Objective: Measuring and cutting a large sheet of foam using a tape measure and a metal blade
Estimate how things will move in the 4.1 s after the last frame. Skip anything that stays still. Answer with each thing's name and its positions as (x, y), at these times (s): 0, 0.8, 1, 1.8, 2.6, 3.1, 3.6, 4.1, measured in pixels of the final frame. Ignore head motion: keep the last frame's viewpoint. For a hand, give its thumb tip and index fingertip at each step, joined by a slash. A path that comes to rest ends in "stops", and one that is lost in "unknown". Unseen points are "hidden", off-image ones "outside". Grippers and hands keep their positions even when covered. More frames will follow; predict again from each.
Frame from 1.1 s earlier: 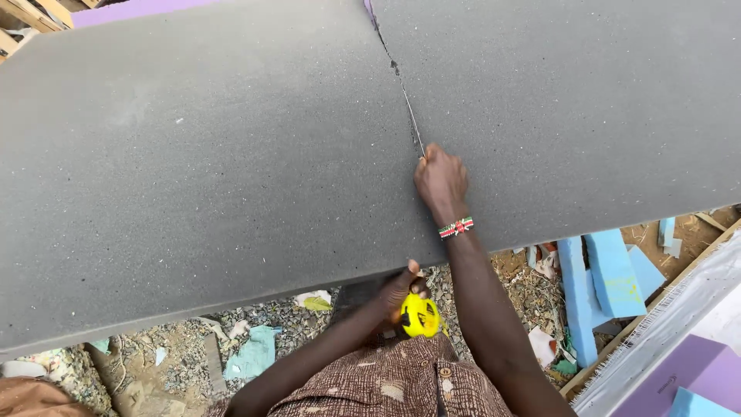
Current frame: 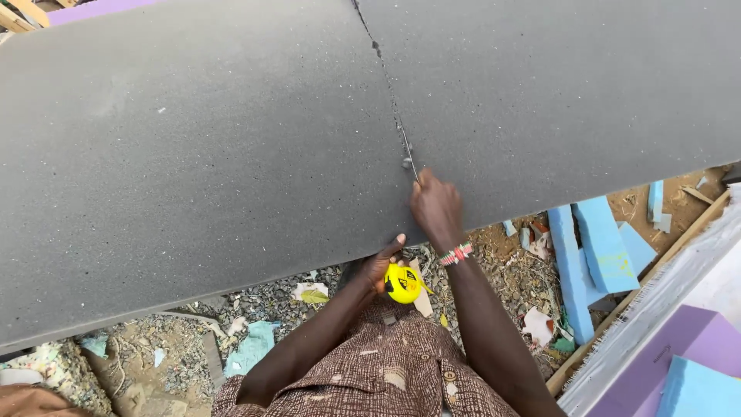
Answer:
yellow tape measure: (402, 283) (402, 282) (399, 279) (390, 286) (393, 297) (393, 286) (395, 276) (391, 273)
long metal blade: (411, 159) (438, 245) (430, 226) (400, 126) (392, 101) (427, 231) stops
left hand: (407, 236)/(394, 262) (403, 230)/(388, 253) (403, 230)/(387, 251) (396, 241)/(384, 257) (401, 253)/(389, 277) (395, 234)/(386, 261) (392, 217)/(389, 227) (390, 216)/(399, 225)
right hand: (416, 190)/(422, 199) (454, 290)/(460, 304) (443, 267)/(444, 278) (421, 191)/(425, 204) (402, 126)/(403, 131) (439, 275)/(440, 285) (478, 391)/(483, 397) (435, 256)/(436, 269)

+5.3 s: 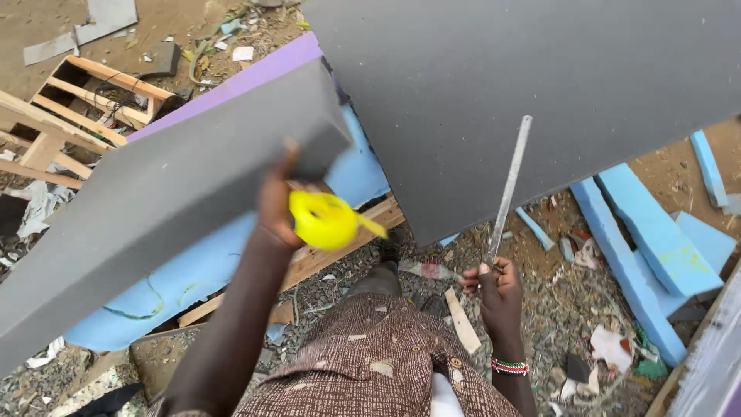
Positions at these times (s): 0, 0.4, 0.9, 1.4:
yellow tape measure: (323, 220) (314, 307) (283, 285) (301, 261)
long metal blade: (509, 191) (390, 136) (273, 1) (364, 101)
grey foam piece: (162, 197) (199, 207) (172, 204) (168, 204)
left hand: (297, 146)/(326, 166) (259, 262)/(298, 271) (223, 252)/(253, 263) (251, 228)/(277, 235)
right hand: (484, 266)/(487, 261) (410, 181)/(405, 192) (315, 105)/(311, 73) (366, 142)/(380, 147)

